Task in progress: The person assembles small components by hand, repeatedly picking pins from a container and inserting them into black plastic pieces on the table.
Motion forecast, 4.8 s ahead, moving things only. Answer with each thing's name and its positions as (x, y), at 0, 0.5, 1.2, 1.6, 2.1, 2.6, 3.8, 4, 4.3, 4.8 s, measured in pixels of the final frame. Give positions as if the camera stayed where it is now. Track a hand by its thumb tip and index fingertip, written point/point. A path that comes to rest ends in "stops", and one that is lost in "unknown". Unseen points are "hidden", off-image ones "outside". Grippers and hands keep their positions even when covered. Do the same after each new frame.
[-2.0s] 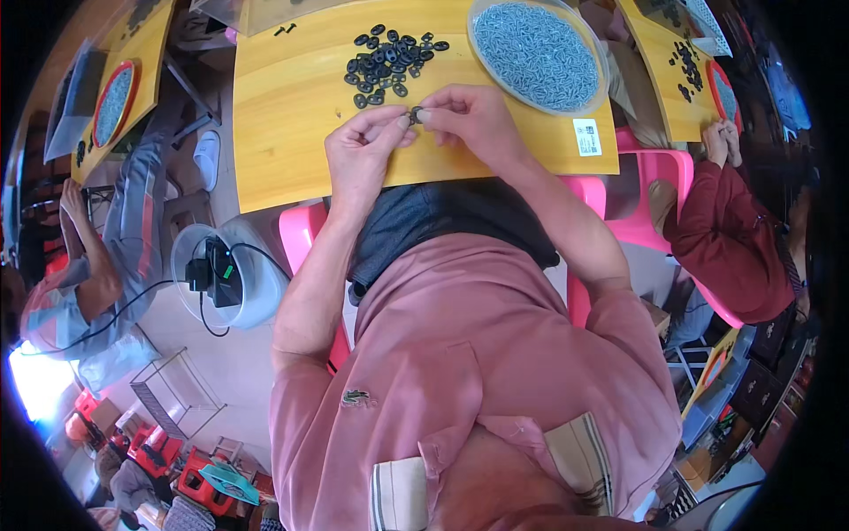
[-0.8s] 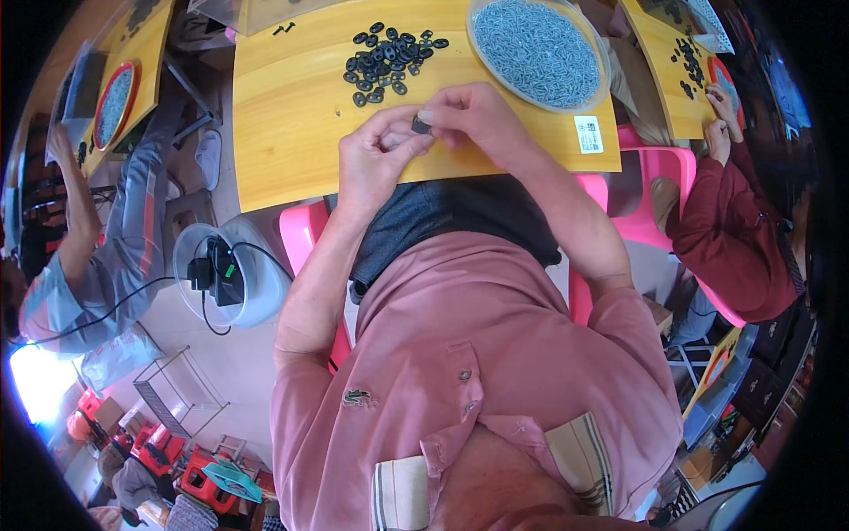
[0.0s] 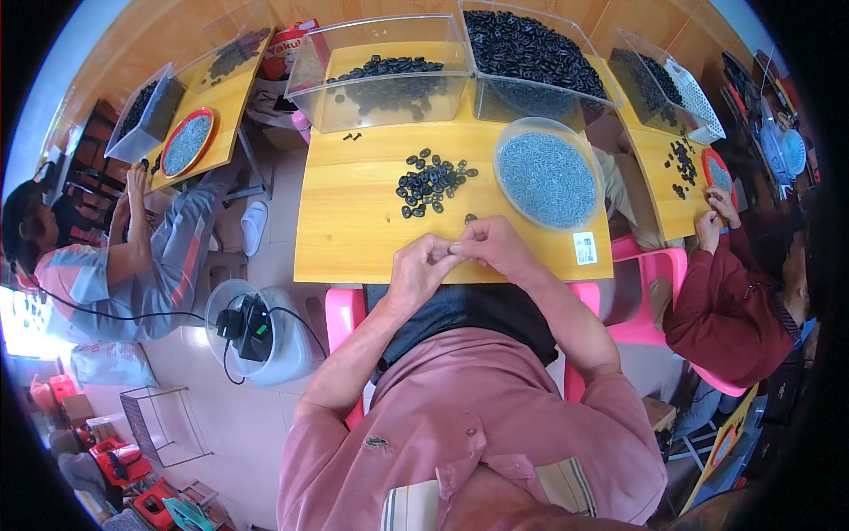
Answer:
small black plastic plunger: hidden hidden hidden hidden hidden (429, 211) (447, 243) (445, 242) (441, 233) (438, 232)
left hand: (461, 256)/(450, 247) (464, 252)/(457, 245) (473, 264)/(459, 268) (473, 265)/(457, 267) (475, 263)/(458, 268) (471, 260)/(457, 265) (443, 244)/(443, 236) (442, 247)/(443, 235) (437, 237)/(437, 229) (436, 237)/(437, 230)
right hand: (455, 246)/(464, 254) (456, 111)/(454, 114) (477, 219)/(476, 208) (439, 204)/(432, 197) (433, 206)/(429, 200) (441, 208)/(440, 204) (454, 250)/(455, 241) (467, 236)/(468, 231) (575, 175)/(573, 171) (555, 181)/(558, 177)

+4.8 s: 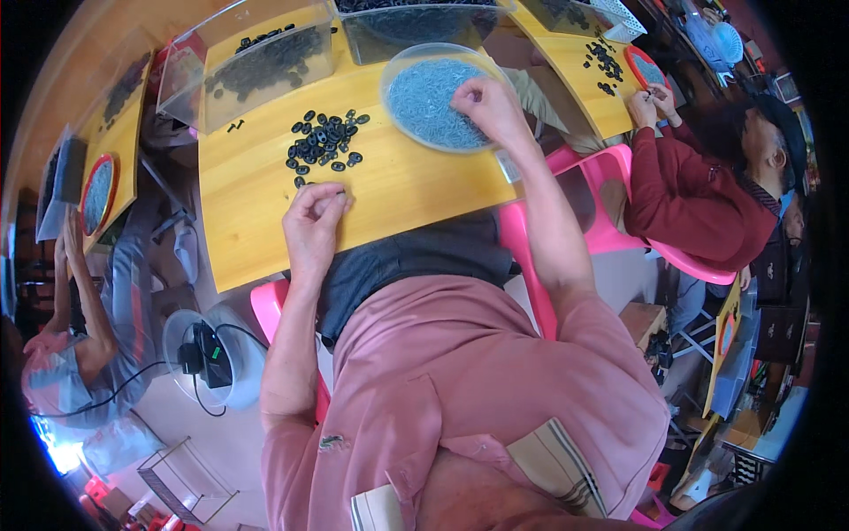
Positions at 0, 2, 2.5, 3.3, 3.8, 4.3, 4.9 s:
small black plastic plunger: (342, 192) (358, 194) (359, 193) (364, 194) (363, 192) (329, 184) (345, 188)
left hand: (341, 198)/(341, 190) (357, 198)/(354, 187) (358, 197)/(355, 185) (360, 198)/(358, 188) (358, 198)/(356, 187) (325, 189)/(322, 177) (337, 192)/(336, 181)
right hand: (457, 102)/(461, 98) (365, 187)/(365, 183) (367, 187)/(366, 183) (367, 190)/(370, 184) (368, 189)/(372, 188) (344, 160)/(347, 151) (360, 173)/(352, 165)

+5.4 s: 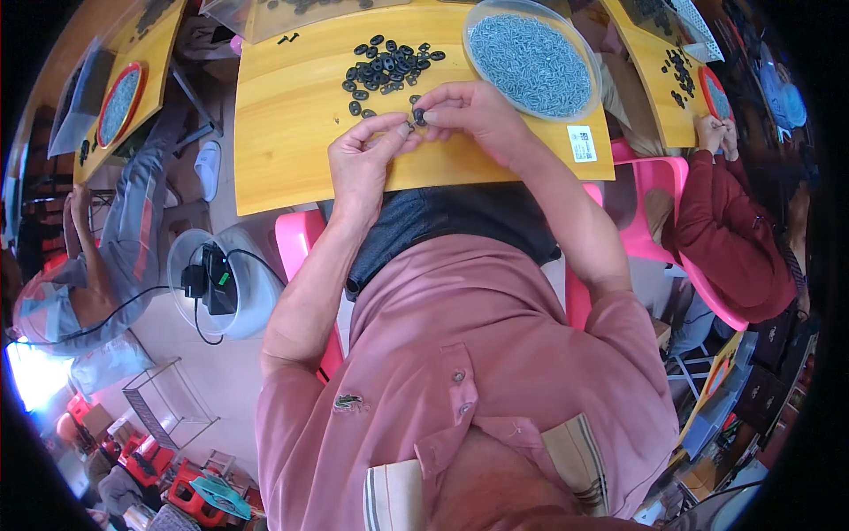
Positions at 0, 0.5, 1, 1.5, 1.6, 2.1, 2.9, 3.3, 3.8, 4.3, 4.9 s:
black oval plastic housing: (419, 117) (419, 119) (413, 122) (414, 122) (415, 123) (421, 139) (433, 135) hidden hidden hidden hidden
black oval plastic housing: (369, 114) (369, 114) (369, 114) (369, 114) (369, 114) (369, 114) (369, 114) (369, 114) (369, 114) (384, 117) (406, 123)
left hand: (401, 128)/(403, 115) (403, 128)/(403, 117) (401, 128)/(402, 117) (404, 128)/(401, 115) (408, 129)/(403, 114) (427, 152)/(422, 125) (424, 144)/(409, 120) (304, 108)/(322, 100) (319, 105)/(337, 93) (349, 102)/(351, 93) (385, 126)/(386, 107)
right hand: (430, 112)/(418, 110) (427, 117)/(417, 112) (424, 118)/(417, 113) (425, 118)/(419, 113) (427, 118)/(420, 114) (428, 130)/(424, 117) (439, 133)/(436, 125) outside (404, 99)/(404, 92) (386, 122)/(386, 113) (409, 124)/(406, 114)

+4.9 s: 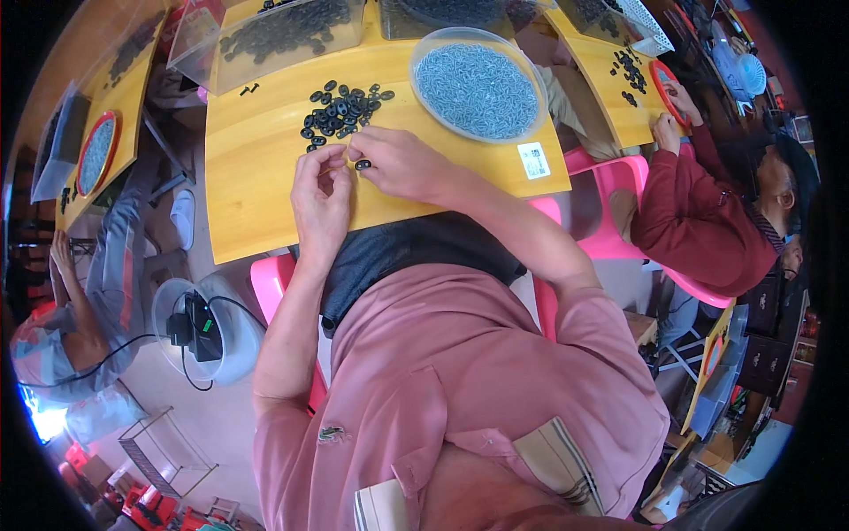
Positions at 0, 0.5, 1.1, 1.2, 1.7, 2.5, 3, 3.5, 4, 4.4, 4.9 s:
small black plastic plunger: hidden hidden hidden hidden (365, 128) (379, 139) (384, 143) (385, 142) (385, 143) (385, 141) (351, 122)
small metal spring pin: hidden hidden hidden hidden (462, 90) (415, 120) (390, 139) (390, 140) (390, 137) (389, 140) hidden
left hand: (343, 168)/(343, 150) (360, 176)/(355, 156) (342, 138)/(339, 125) (343, 135)/(339, 125) (361, 133)/(361, 123) (374, 144)/(375, 130) (378, 146)/(379, 134) (380, 147)/(379, 135) (379, 147)/(379, 135) (381, 148)/(377, 136) (350, 130)/(346, 117)
right hand: (365, 164)/(361, 155) (478, 96)/(475, 89) (486, 93)/(481, 92) (487, 92)/(482, 93) (469, 89)/(465, 87) (428, 118)/(419, 115) (400, 136)/(396, 129) (401, 139)/(396, 130) (403, 137)/(397, 133) (399, 138)/(399, 137) (397, 133)/(394, 127)

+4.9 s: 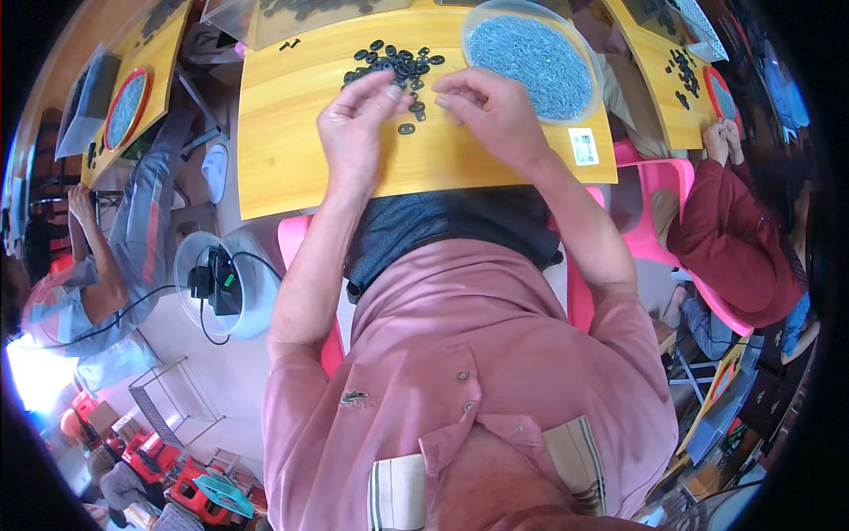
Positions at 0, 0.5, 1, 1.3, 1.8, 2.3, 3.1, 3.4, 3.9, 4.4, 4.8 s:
black oval plastic housing: (406, 129) (412, 132) (435, 105) (430, 107) (434, 106) (434, 100) (430, 105) (430, 104) (429, 104) (433, 105) (439, 118)
small black plastic plunger: (397, 84) (378, 82) (403, 93) (403, 92) (415, 99) (418, 104) (423, 106) (423, 105) hidden hidden hidden
left hand: (395, 92)/(392, 78) (373, 88)/(369, 75) (397, 98)/(396, 85) (398, 99)/(399, 86) (408, 103)/(409, 91) (409, 105)/(413, 97) (417, 109)/(419, 99) (416, 109)/(418, 100) unknown
right hand: (445, 99)/(443, 93) (415, 137)/(419, 129) (440, 103)/(428, 97) (439, 106)/(427, 101) (440, 103)/(432, 94) (442, 102)/(433, 91) (440, 105)/(432, 97) (441, 105)/(433, 97) (442, 106)/(433, 98) (443, 105)/(435, 98) (445, 113)/(439, 100)

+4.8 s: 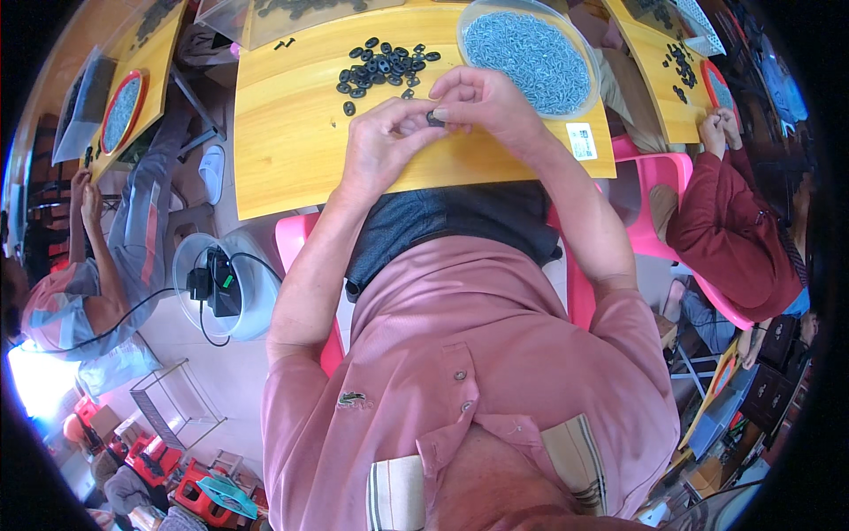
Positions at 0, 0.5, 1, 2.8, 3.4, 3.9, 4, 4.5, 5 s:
left hand: (437, 131)/(433, 105) (443, 139)/(433, 121) (394, 99)/(388, 79) (407, 114)/(406, 103) (398, 105)/(400, 96) (401, 110)/(400, 99) (401, 109)/(401, 99) (406, 116)/(404, 102) (407, 118)/(402, 98)
right hand: (441, 113)/(434, 99) (438, 121)/(433, 105) (429, 62)/(426, 60) (425, 111)/(430, 109) (524, 59)/(519, 53) (500, 71)/(500, 63) (505, 70)/(505, 64) (517, 67)/(517, 59) (524, 68)/(524, 64)

